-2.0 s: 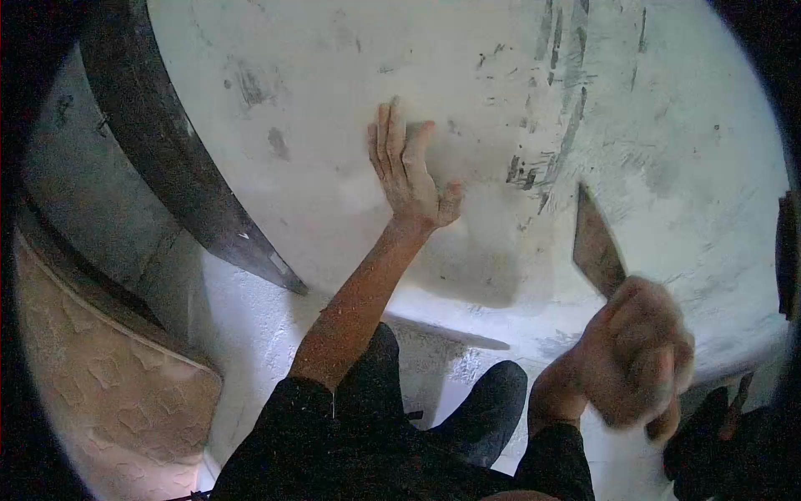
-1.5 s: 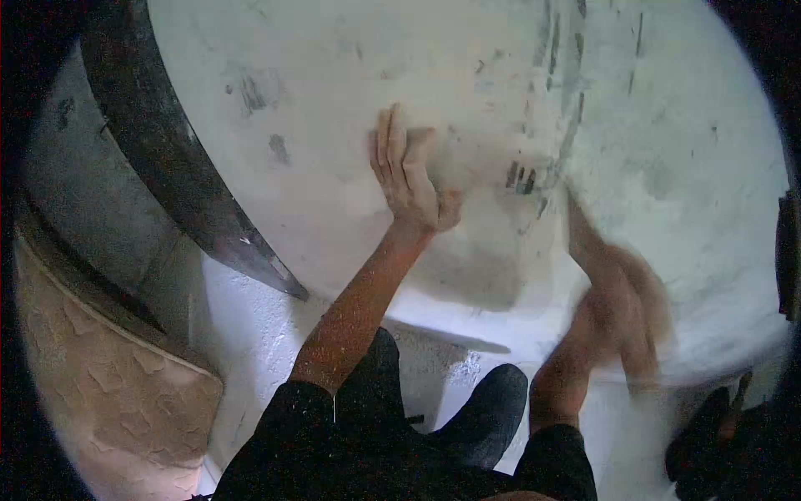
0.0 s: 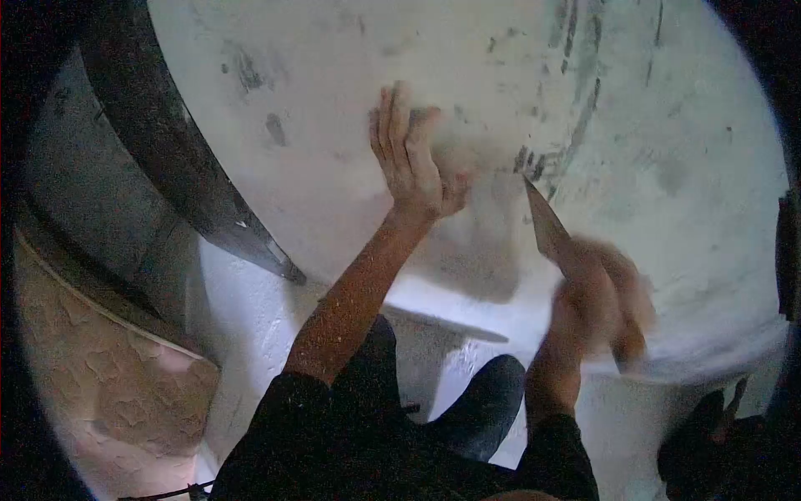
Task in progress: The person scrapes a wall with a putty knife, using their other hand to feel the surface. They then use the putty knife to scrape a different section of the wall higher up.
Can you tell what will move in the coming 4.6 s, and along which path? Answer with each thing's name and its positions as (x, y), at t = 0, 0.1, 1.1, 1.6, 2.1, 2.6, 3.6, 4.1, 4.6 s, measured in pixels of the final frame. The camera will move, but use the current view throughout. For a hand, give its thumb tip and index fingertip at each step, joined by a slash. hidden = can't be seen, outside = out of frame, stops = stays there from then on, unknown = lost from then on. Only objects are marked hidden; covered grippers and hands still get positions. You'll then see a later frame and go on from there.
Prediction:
putty knife with wooden handle: (561, 248) (573, 223) (546, 230) (565, 253) (571, 255) (603, 243) (604, 247) (570, 214) (583, 215)
right hand: (579, 274)/(581, 244) (588, 252)/(597, 235) (567, 266)/(572, 244) (601, 268)/(608, 224) (595, 269)/(587, 245) (647, 304)/(608, 277) (616, 276)/(622, 255) (605, 238)/(606, 217) (613, 228)/(610, 224)

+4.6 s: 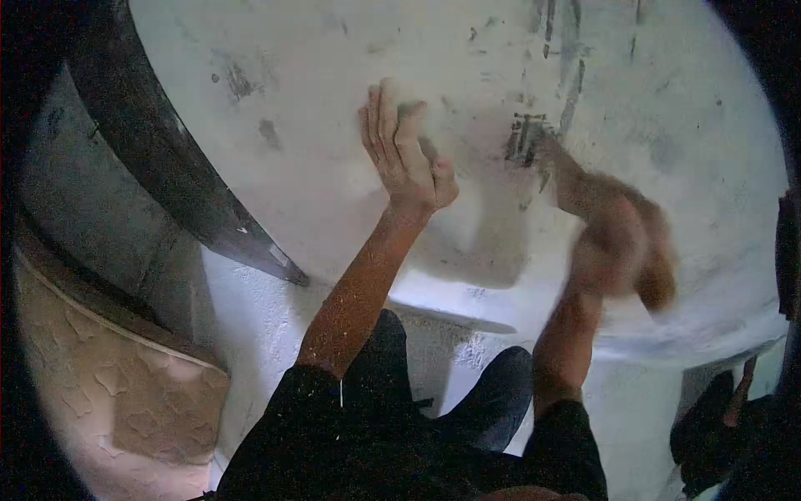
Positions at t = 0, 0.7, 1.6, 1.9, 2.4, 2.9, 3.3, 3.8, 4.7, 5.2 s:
putty knife with wooden handle: (577, 192) (606, 232) (468, 395) (500, 399) (508, 426) (497, 415) (493, 413) (501, 403) (489, 388) (505, 388)
right hand: (608, 202)/(605, 199) (563, 205)/(561, 194) (485, 379)/(481, 392) (524, 395)/(512, 403) (561, 420)/(532, 422) (543, 415)/(516, 416) (550, 421)/(516, 420) (536, 409)/(512, 409) (550, 373)/(536, 384) (575, 371)/(558, 386)

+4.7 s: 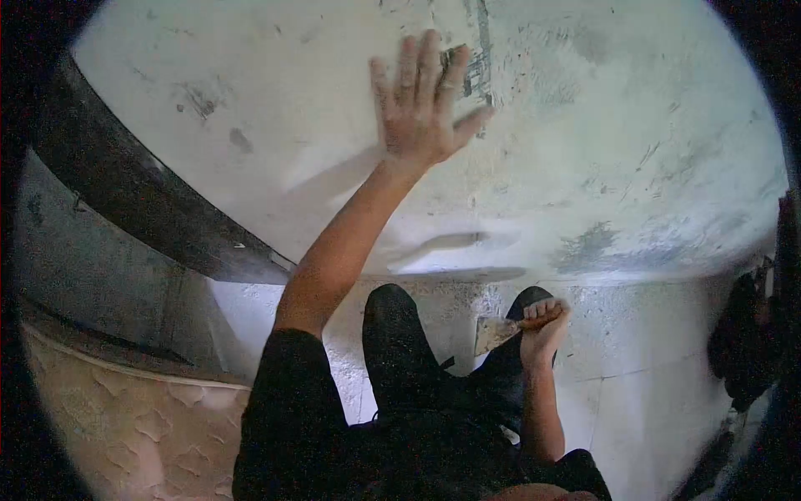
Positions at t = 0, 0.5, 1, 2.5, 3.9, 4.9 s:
putty knife with wooden handle: (507, 329) (521, 323) (626, 154) (651, 194) (615, 163) (620, 194)
left hand: (484, 119)/(457, 60) (492, 155)/(530, 112) (517, 49)/outside (514, 41)/outside (512, 40)/outside (520, 41)/outside
right hand: (563, 299)/(553, 314) (587, 289)/(574, 308) (722, 173)/(703, 202) (671, 169)/(657, 196) (624, 182)/(623, 192) (676, 253)/(656, 259)

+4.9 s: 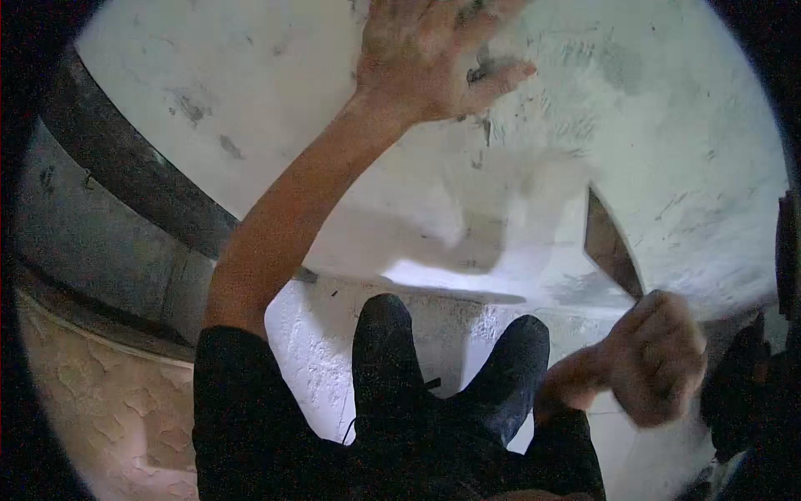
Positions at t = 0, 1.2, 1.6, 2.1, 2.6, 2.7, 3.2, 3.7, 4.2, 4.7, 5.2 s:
putty knife with wooden handle: (622, 269) (592, 231) (619, 255) (601, 262) (594, 253) (594, 232) (604, 232) (612, 249) (578, 263) (583, 251) (581, 248)
left hand: (523, 59)/outside (519, 57)/outside (523, 57)/outside (516, 57)/outside (513, 59)/outside (514, 59)/outside (521, 59)/outside (521, 61)/outside (515, 59)/outside (465, 153)/(465, 90) (348, 425)/(345, 419)
right hand: (667, 360)/(645, 353) (659, 288)/(640, 298) (634, 252)/(621, 270) (616, 287)/(608, 296) (615, 259)/(614, 254) (637, 262)/(651, 254) (646, 264)/(638, 276) (659, 288)/(646, 304) (646, 290)/(625, 298) (656, 249)/(634, 266) (642, 269)/(616, 286)

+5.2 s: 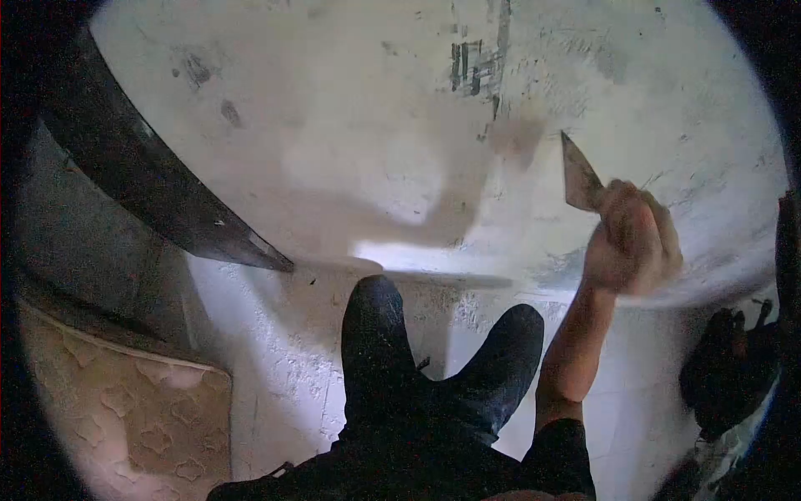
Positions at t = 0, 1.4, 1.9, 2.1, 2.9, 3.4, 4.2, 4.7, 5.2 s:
putty knife with wooden handle: (592, 193) (599, 246) (614, 295) (618, 309) (561, 183) (572, 181) (588, 202) (601, 209) (581, 191)
left hand: (334, 416)/(329, 410) (330, 453)/(327, 445) (324, 407)/(313, 395) (356, 394)/(354, 377) (422, 340)/(413, 340) (447, 84)/(430, 41) (456, 96)/(435, 46) (468, 103)/(443, 49) (472, 102)/(446, 48)
right hand: (643, 205)/(621, 225) (674, 270)/(657, 288) (679, 328)/(670, 337) (688, 346)/(672, 355) (667, 225)/(637, 240) (653, 227)/(630, 232) (648, 237)/(619, 252) (640, 262)/(613, 273) (614, 202)/(607, 230)

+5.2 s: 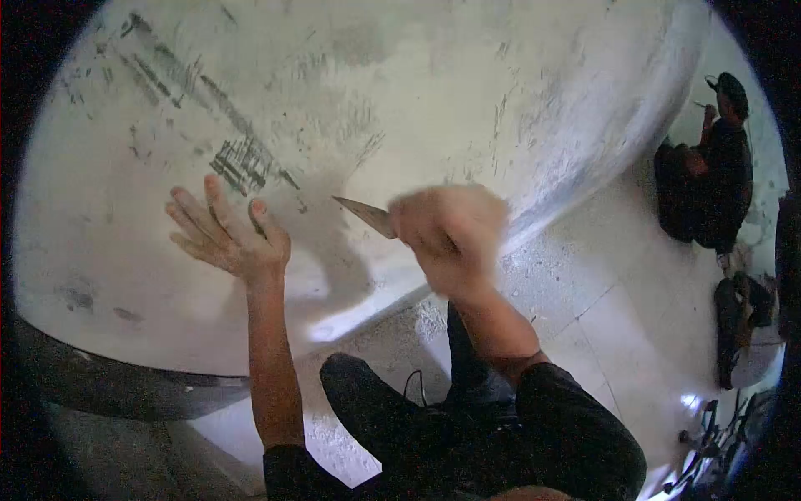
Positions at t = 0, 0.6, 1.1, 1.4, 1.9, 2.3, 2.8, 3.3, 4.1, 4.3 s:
putty knife with wooden handle: (380, 222) (452, 236) (373, 216) (383, 231) (459, 170) (379, 243) (399, 230) (450, 220) (383, 239) (409, 264)
right hand: (422, 204)/(437, 231) (521, 276)/(505, 283) (425, 249)/(437, 255) (432, 300)/(447, 280) (486, 195)/(474, 212) (439, 237)/(444, 248) (437, 221)/(455, 231) (554, 198)/(516, 210) (478, 218)/(457, 243) (548, 331)/(504, 317)

